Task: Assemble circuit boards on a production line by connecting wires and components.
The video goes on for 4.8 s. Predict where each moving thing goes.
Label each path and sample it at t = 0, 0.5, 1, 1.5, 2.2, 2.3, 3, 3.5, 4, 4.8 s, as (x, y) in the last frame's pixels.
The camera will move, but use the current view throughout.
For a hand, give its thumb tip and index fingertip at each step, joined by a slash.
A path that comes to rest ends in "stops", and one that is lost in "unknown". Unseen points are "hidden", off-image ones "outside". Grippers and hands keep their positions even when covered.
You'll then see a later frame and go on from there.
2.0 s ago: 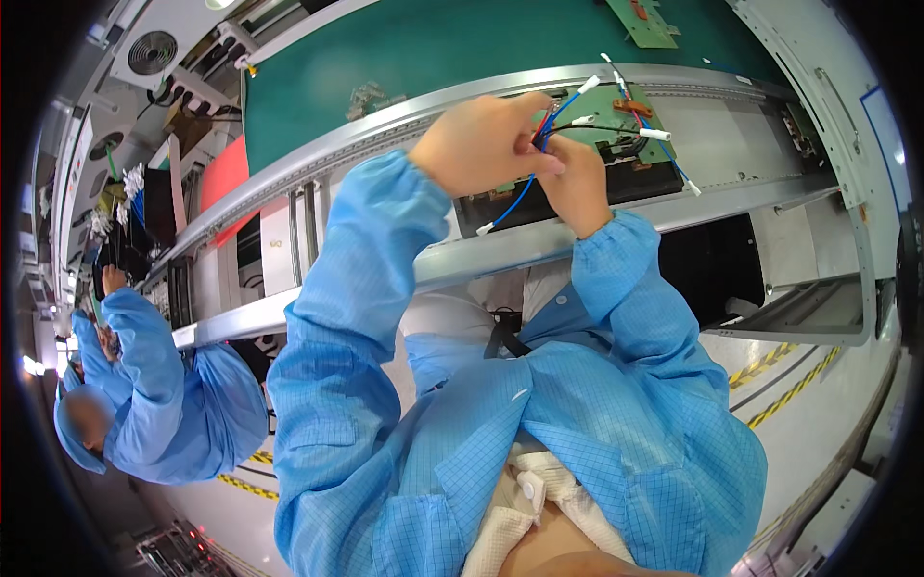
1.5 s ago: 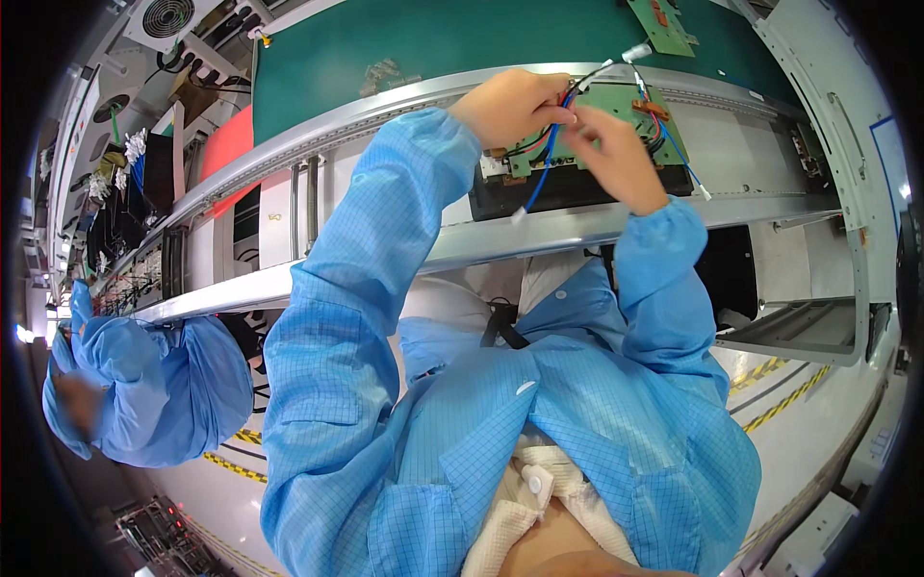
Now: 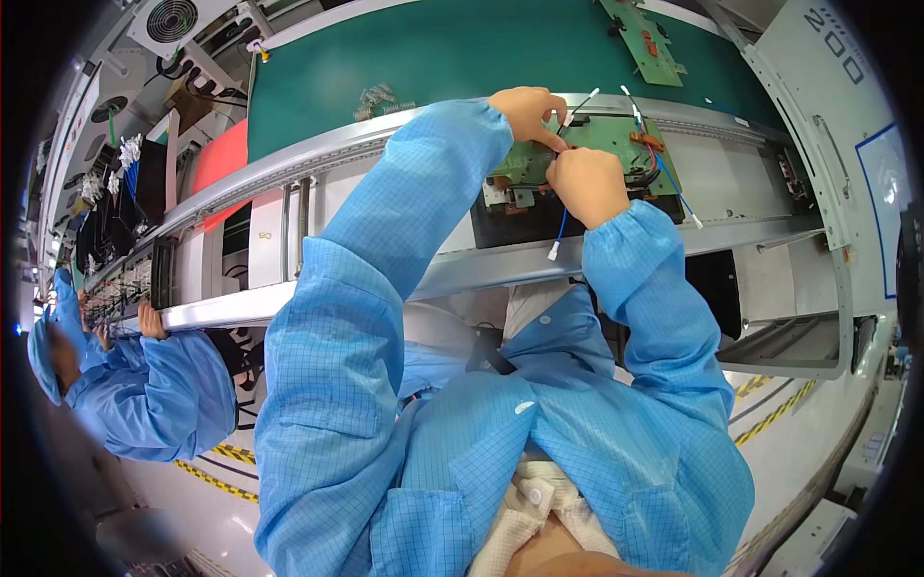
blue, red and black wire bundle with white connectors: (562, 147) (554, 141) (558, 138) (557, 149) (564, 147) (560, 146) (567, 150) (572, 156) (558, 181) (582, 178)
left hand: (565, 156)/(558, 121) (554, 137)/(515, 135) (554, 142)/(514, 147) (556, 148)/(538, 142) (561, 147)/(542, 144) (560, 145)/(540, 143) (560, 148)/(556, 143) (562, 152)/(564, 148) (560, 122)/(561, 105) (484, 118)/(496, 112)
right hand: (557, 164)/(572, 180) (552, 155)/(558, 160) (555, 162)/(561, 169) (553, 174)/(559, 182) (555, 172)/(569, 176) (558, 168)/(574, 172) (565, 167)/(569, 172) (569, 160)/(583, 171) (552, 220)/(542, 224) (590, 206)/(580, 218)

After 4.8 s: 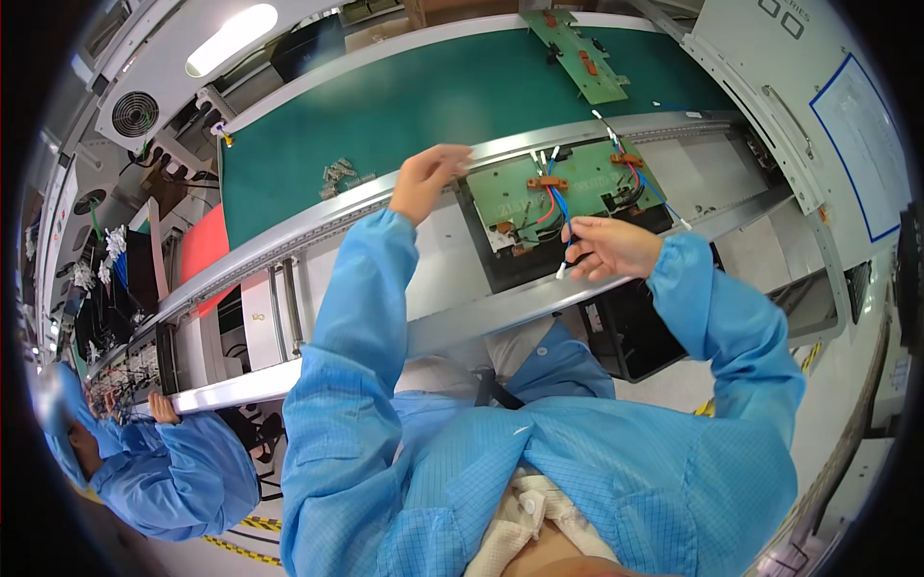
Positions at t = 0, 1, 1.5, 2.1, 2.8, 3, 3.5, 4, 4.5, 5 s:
blue, red and black wire bundle with white connectors: (556, 201) (609, 197) stops
blue, red and black wire bundle with white connectors: (637, 175) (637, 175) (661, 175) (672, 172) stops
left hand: (453, 159)/(464, 150) (415, 193)/(427, 187) (423, 196)/(434, 190) (433, 195)/(444, 189) (442, 196)/(451, 192) unknown
right hand: (574, 223)/(567, 238) (676, 180)/(673, 181) (676, 190)/(677, 202) (684, 192)/(686, 206) (665, 124)/(668, 130) (649, 128)/(651, 133) (674, 129)/(672, 134) (658, 137)/(663, 140) (653, 179)/(640, 162) (667, 214)/(667, 200)

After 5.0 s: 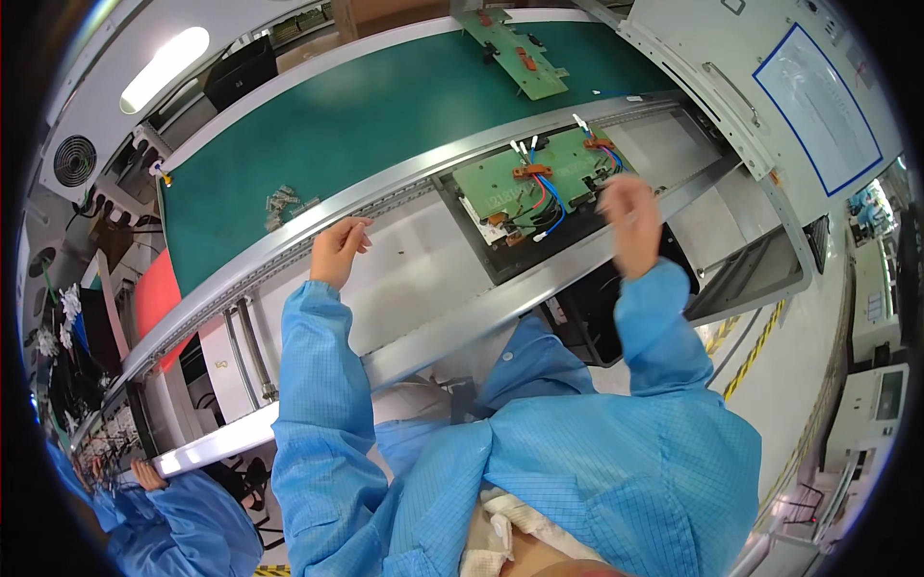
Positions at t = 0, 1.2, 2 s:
right hand: (608, 196)/(607, 183) (623, 199)/(633, 196) (449, 317)/(445, 300)

